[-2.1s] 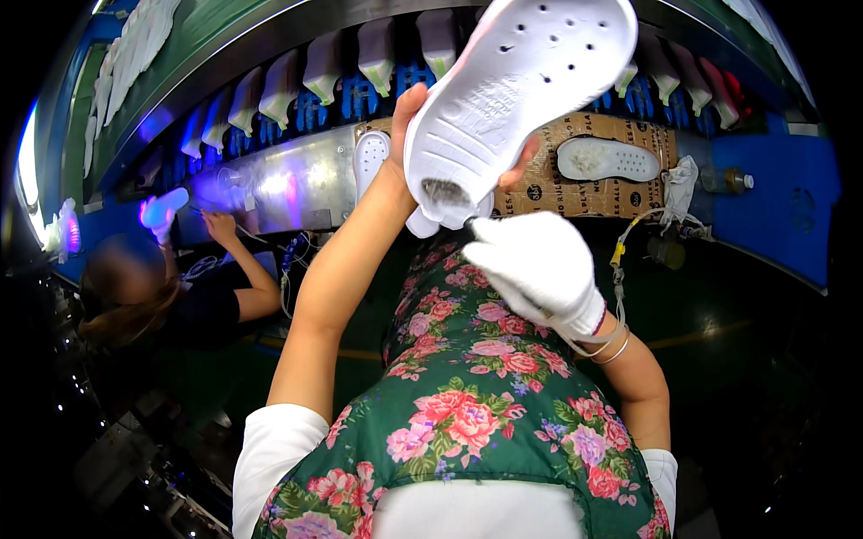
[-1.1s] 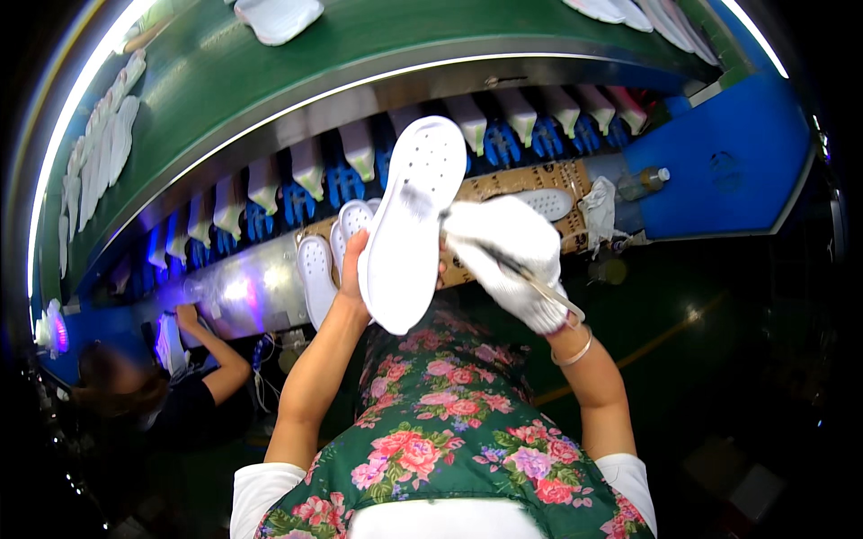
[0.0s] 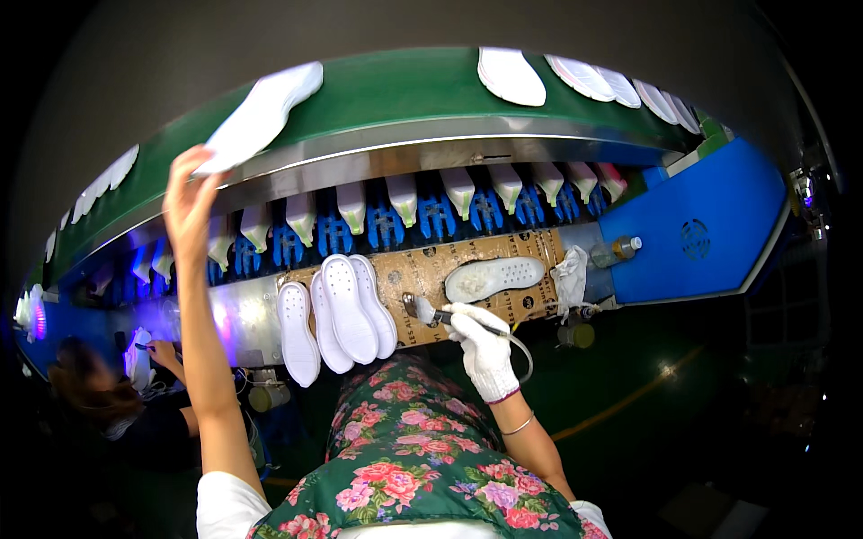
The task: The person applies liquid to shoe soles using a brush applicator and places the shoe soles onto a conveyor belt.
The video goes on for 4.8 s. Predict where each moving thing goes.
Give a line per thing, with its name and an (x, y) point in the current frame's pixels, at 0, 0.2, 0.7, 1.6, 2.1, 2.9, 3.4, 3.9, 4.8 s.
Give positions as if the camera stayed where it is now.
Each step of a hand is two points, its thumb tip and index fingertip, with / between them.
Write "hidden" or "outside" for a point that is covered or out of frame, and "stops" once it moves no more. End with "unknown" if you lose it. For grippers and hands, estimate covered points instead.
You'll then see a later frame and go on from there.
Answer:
brush applicator with hose: (444, 318) (451, 303) (346, 331) (344, 299) (319, 369) (320, 370) (325, 383) (328, 375) (342, 364)
white shoe sole: (260, 119) (227, 254) (363, 361) (340, 344) (319, 321) (290, 288) (313, 282) (360, 296) (359, 318)
left hand: (213, 175)/(211, 158) (139, 293)/(136, 265) (310, 333)/(372, 325) (302, 331)/(375, 330) (270, 313)/(340, 288) (248, 294)/(326, 288) (252, 269)/(341, 262) (320, 259)/(373, 280) (384, 274)/(383, 282)
right hand: (458, 320)/(455, 308) (470, 306)/(461, 289) (366, 344)/(364, 328) (363, 323)/(354, 309) (345, 390)/(328, 379) (341, 389)/(322, 384) (348, 398)/(336, 391) (350, 397)/(330, 392) (362, 380)/(348, 370)

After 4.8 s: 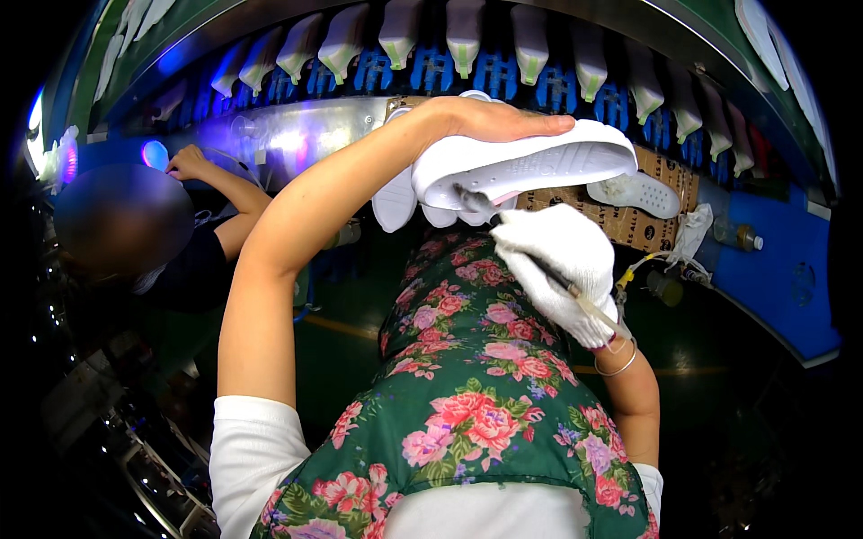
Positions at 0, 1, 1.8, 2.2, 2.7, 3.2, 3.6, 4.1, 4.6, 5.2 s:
brush applicator with hose: (496, 220) (560, 177) (546, 212) (586, 140) (547, 143) (566, 146) (526, 183) (532, 210) (524, 227) (520, 224)
white shoe sole: (523, 167) (521, 174) (519, 159) (524, 163) (538, 122) (515, 105) (522, 83) (562, 87) (619, 129) (623, 122)
left hand: (579, 129)/(543, 136) (512, 156)/(541, 154) (445, 162)/(546, 143) (465, 165)/(552, 153) (485, 140)/(577, 148) (429, 103)/(549, 92) (438, 79)/(575, 92) (471, 64)/(594, 91) (494, 52)/(618, 112) (501, 52)/(624, 109)
right hand: (512, 249)/(506, 231) (579, 189)/(582, 171) (555, 254)/(563, 227) (578, 211)/(593, 167) (550, 202)/(559, 172) (566, 190)/(581, 163) (539, 225)/(543, 206) (548, 242)/(552, 222) (526, 273)/(525, 255) (529, 259)/(535, 240)

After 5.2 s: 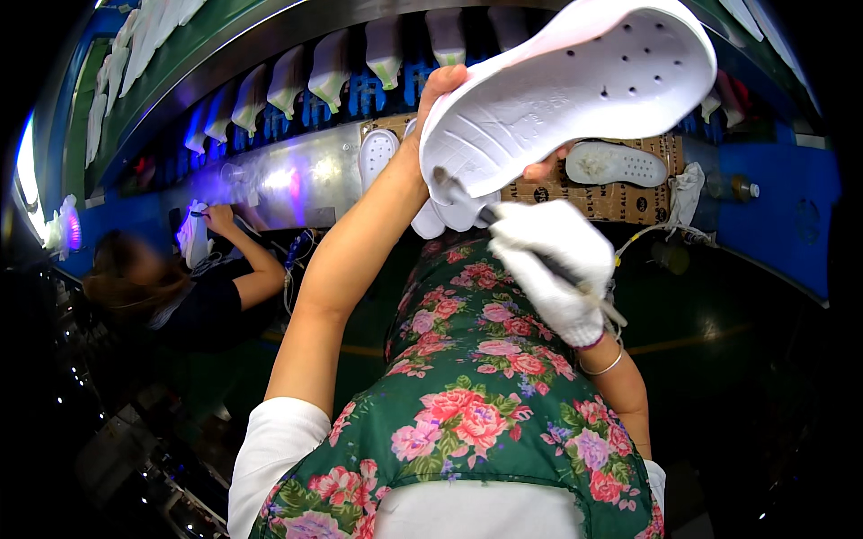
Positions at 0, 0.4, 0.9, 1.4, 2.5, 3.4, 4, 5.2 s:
brush applicator with hose: (488, 216) (480, 228) (529, 192) (605, 225) (571, 241) (552, 198) (573, 217) (556, 204)
white shoe sole: (560, 97) (522, 95) (529, 120) outside hidden hidden hidden hidden
white shoe sole: (378, 159) (378, 159) (378, 159) (378, 159) (378, 159) (368, 182) (334, 143) outside
left hand: (437, 62)/(570, 86) (423, 64)/(545, 86) (454, 102)/(542, 122) outside outside (389, 187)/(337, 156) (308, 79)/(345, 69) (422, 153)/(387, 112)
right hand: (504, 248)/(504, 229) (499, 252)/(499, 233) (532, 219)/(528, 204) (617, 239)/(625, 224) (582, 249)/(587, 236) (570, 202)/(567, 185) (583, 226)/(584, 212) (574, 208)/(571, 195)

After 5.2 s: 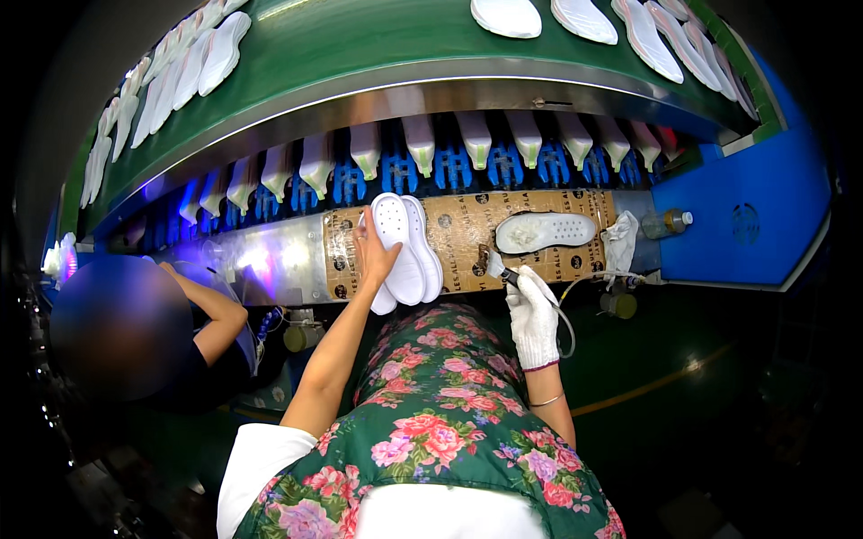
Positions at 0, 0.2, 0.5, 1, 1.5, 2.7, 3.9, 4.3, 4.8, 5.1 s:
brush applicator with hose: (510, 276) (507, 272) (504, 277) (505, 281) (504, 271) (483, 266) (473, 256) (484, 266) (480, 271) (467, 263)
white shoe sole: (398, 249) (398, 242) (386, 62) (438, 10) (331, 17) stops
white shoe sole: (382, 296) (382, 296) (382, 296) (382, 296) (378, 262) (337, 13) (261, 45) stops
white shoe sole: (425, 249) (425, 249) (425, 249) (425, 249) (425, 249) (425, 249) (258, 87) (268, 54) hidden hidden
left hand: (393, 240)/(362, 202) (391, 238)/(364, 202) (365, 27)/outside outside (386, 258)/(342, 227) (350, 37)/(343, 24) (284, 41)/(259, 25) (306, 36)/(283, 10) (250, 38)/(240, 16) (222, 64)/(215, 43)
right hand: (526, 278)/(523, 267) (523, 274)/(520, 262) (519, 279)/(518, 268) (520, 284)/(519, 272) (519, 273)/(516, 261) (497, 265)/(495, 254) (487, 253)/(484, 243) (496, 264)/(493, 253) (492, 268)/(490, 258) (478, 260)/(477, 249)

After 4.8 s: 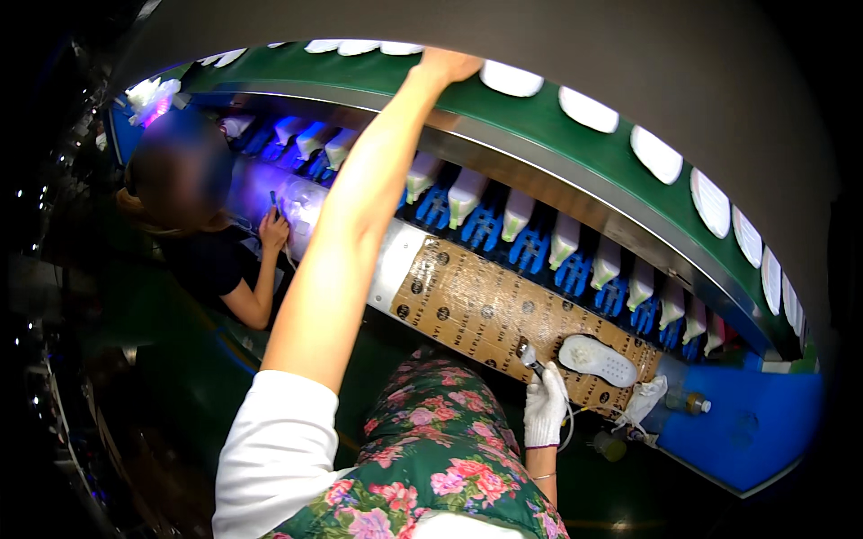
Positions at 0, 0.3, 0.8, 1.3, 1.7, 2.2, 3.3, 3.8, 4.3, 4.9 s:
brush applicator with hose: (537, 368) (532, 355) (513, 340) (509, 313) (488, 314) (450, 313) (408, 309) (419, 302) (373, 330) (370, 339)
white shoe sole: hidden hidden (342, 34) (292, 84) (363, 251) (431, 344) (433, 314) (422, 290) (398, 250) (407, 241)
left hand: (478, 42)/(481, 14) (434, 42)/(438, 18) (348, 45)/(353, 27) (290, 111)/(271, 106) (304, 203)/(318, 188) (396, 304)/(461, 342) (397, 277)/(461, 287) (377, 250)/(447, 258) (354, 228)/(431, 262) (361, 204)/(445, 231)
right hand: (549, 371)/(550, 362) (543, 359)/(546, 349) (525, 341)/(527, 331) (522, 315)/(521, 304) (504, 319)/(508, 300) (458, 331)/(464, 313) (419, 340)/(414, 323) (417, 341)/(410, 324) (395, 345)/(384, 325) (382, 364)/(371, 346)

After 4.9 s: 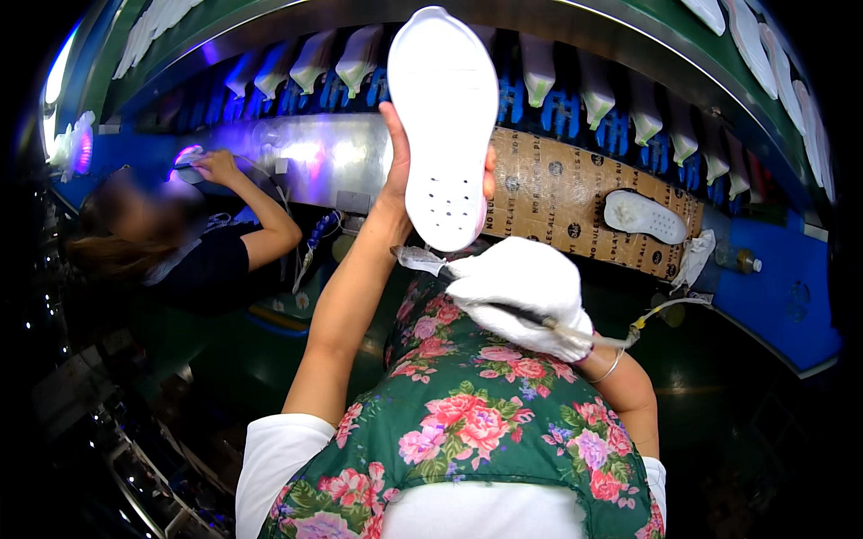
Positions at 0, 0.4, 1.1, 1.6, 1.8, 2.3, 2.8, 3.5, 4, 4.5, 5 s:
brush applicator with hose: (449, 272) (454, 276) (459, 264) (476, 237) (468, 247) (524, 221) (544, 189) (521, 214) (516, 173) (512, 183) (494, 188)
white shoe sole: (445, 132) (490, 153) (500, 198) (498, 188) (497, 181) (501, 171) (499, 184) (489, 178) (518, 191) (508, 172) (500, 167)
left hand: (368, 107)/(488, 107) (436, 98)/(523, 135) (544, 152)/(516, 176) (546, 148)/(516, 160) (544, 140)/(520, 152) (514, 106)/(523, 145) (487, 158)/(519, 151) (422, 179)/(511, 152) (460, 197)/(532, 186) (456, 175)/(539, 170) (451, 167)/(533, 158)
right hand: (471, 297)/(456, 283) (482, 302)/(464, 286) (482, 288)/(471, 273) (495, 261)/(489, 242) (485, 276)/(475, 263) (543, 232)/(541, 211) (556, 210)/(559, 187) (534, 242)/(541, 226) (519, 227)/(516, 192) (523, 220)/(528, 196) (506, 224)/(509, 203)

